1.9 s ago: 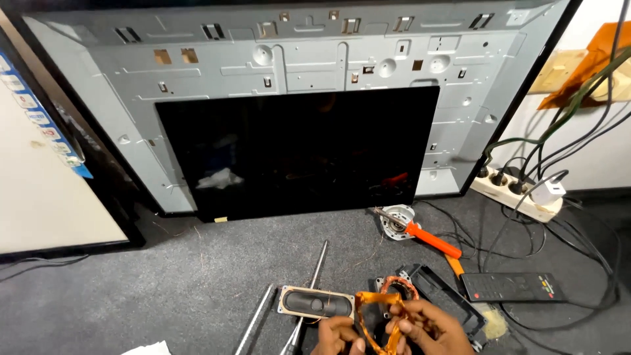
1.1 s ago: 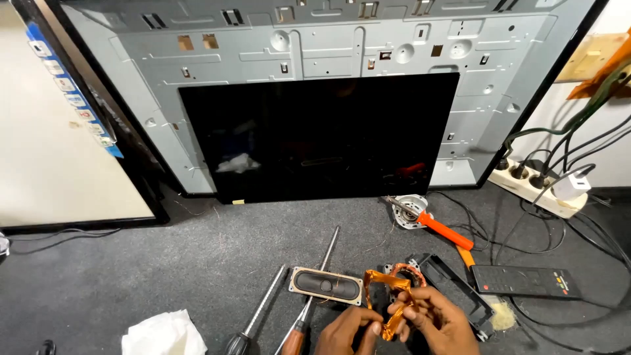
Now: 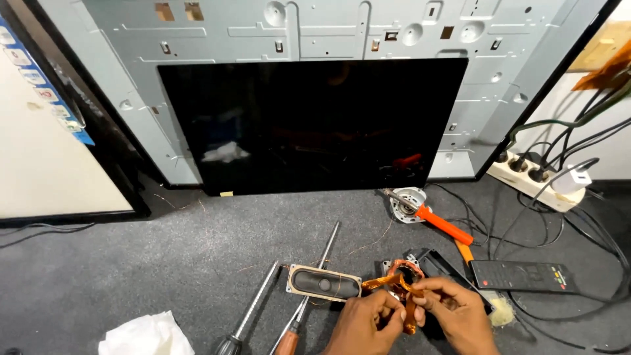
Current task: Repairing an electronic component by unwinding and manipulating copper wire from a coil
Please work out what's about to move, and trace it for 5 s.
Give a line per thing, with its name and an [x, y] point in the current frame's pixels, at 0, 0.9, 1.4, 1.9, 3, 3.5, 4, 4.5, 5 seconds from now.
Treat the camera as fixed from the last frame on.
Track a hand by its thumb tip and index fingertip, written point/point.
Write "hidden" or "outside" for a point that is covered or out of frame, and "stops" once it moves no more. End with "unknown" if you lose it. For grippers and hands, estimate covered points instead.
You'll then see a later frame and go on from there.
left hand: [402, 313]/[399, 318] [396, 317]/[391, 322] [403, 313]/[399, 315] [402, 314]/[401, 314] [388, 310]/[392, 309] [398, 304]/[401, 305] [399, 302]/[406, 296] [400, 302]/[404, 304] [399, 301]/[401, 306]
right hand: [416, 297]/[412, 290] [415, 300]/[409, 296] [416, 299]/[409, 297] [417, 297]/[410, 300] [418, 295]/[412, 293] [412, 300]/[409, 290] [412, 304]/[409, 299] [411, 309]/[410, 315] [411, 312]/[408, 315]

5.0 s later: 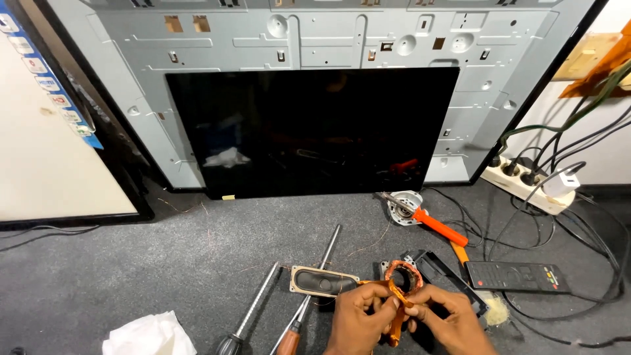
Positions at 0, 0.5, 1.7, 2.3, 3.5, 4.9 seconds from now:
loose copper wire coil: [395, 302] [397, 302] [397, 295] [398, 294] [397, 297] [409, 290]
left hand: [396, 299]/[399, 303] [395, 300]/[394, 305] [397, 302]/[393, 306] [390, 307]/[384, 304] [403, 307]/[402, 306] [394, 299]/[396, 286]
right hand: [407, 309]/[405, 312] [406, 308]/[406, 315] [403, 311]/[403, 315] [403, 312]/[408, 311] [408, 302]/[415, 305] [426, 285]/[425, 282]

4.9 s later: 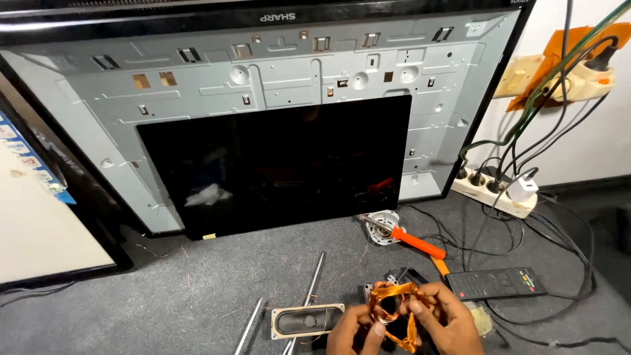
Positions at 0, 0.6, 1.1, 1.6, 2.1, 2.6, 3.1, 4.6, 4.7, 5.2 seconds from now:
loose copper wire coil: [394, 312] [391, 324] [389, 330] [389, 340] [399, 334] [411, 325] [406, 331] [416, 336] [417, 337] [414, 341]
left hand: [380, 324]/[381, 310] [352, 315]/[387, 320] [402, 340]/[396, 333] [401, 347]/[397, 351] [402, 347]/outside [387, 337]/[400, 346] [382, 333]/[387, 353] outside outside outside
right hand: [411, 304]/[410, 301] [402, 315]/[401, 311] [395, 330]/[395, 323] [396, 338]/[397, 334] [404, 328]/[401, 329] [414, 314]/[410, 314] [407, 319]/[389, 318] [433, 314]/[387, 316] [433, 312]/[387, 317] [429, 307]/[382, 319]

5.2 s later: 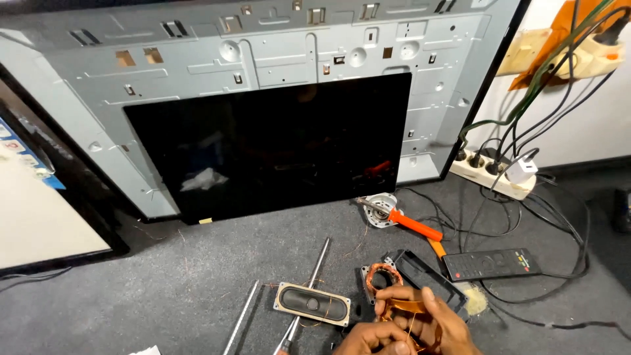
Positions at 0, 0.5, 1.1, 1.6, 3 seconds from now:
left hand: [408, 347]/[413, 354] [410, 338]/[423, 347] [412, 341]/[428, 338] [411, 340]/[425, 338] [406, 331]/[419, 331]

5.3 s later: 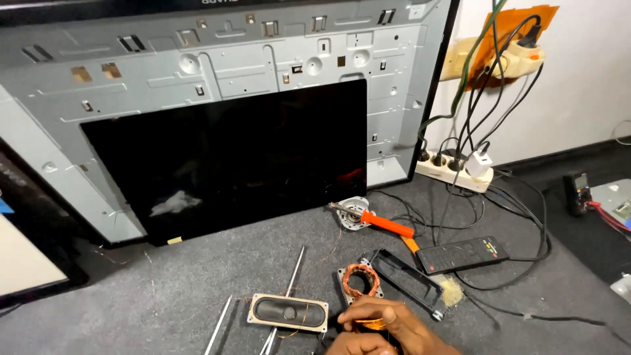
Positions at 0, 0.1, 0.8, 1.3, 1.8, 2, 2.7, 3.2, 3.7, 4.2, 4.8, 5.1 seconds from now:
loose copper wire coil: [372, 325] [370, 323] [380, 322] [376, 327] [378, 328] [377, 328] [374, 337] [376, 334] [392, 326] [396, 332] [402, 315] [400, 312]
right hand: [387, 309]/[341, 322] [383, 304]/[339, 319] [397, 289]/[342, 317] [396, 294]/[342, 321] [396, 292]/[342, 320] [395, 292]/[342, 319] [393, 298]/[342, 321] [389, 287]/[346, 316] [402, 275]/[357, 313] [403, 273]/[364, 317] [417, 262]/[369, 293] [416, 262]/[367, 292]

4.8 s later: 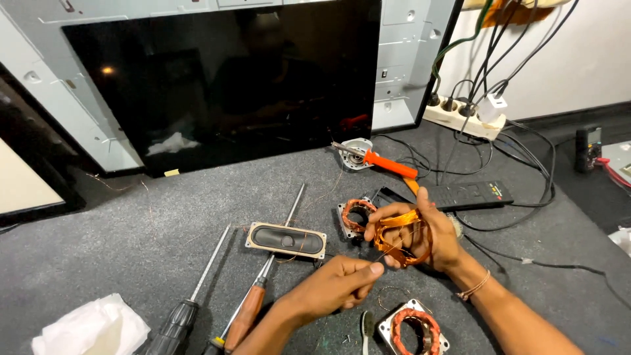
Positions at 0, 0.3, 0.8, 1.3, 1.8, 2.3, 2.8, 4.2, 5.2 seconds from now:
loose copper wire coil: [402, 239] [401, 237] [396, 235] [395, 236] [393, 234] [391, 230] [393, 230] [384, 235] [383, 233]
left hand: [381, 266]/[361, 294] [378, 259]/[371, 294] [387, 267]/[382, 307] [386, 260]/[382, 304] [381, 256]/[382, 302] [374, 248]/[380, 277] [376, 248]/[383, 285] [364, 243]/[357, 250] [380, 258]/[375, 260]
right hand: [422, 190]/[370, 220] [421, 190]/[368, 219] [420, 189]/[363, 218] [420, 188]/[361, 218] [420, 190]/[363, 214] [418, 198]/[366, 204] [418, 199]/[364, 206] [404, 220]/[362, 215] [405, 223]/[352, 218]

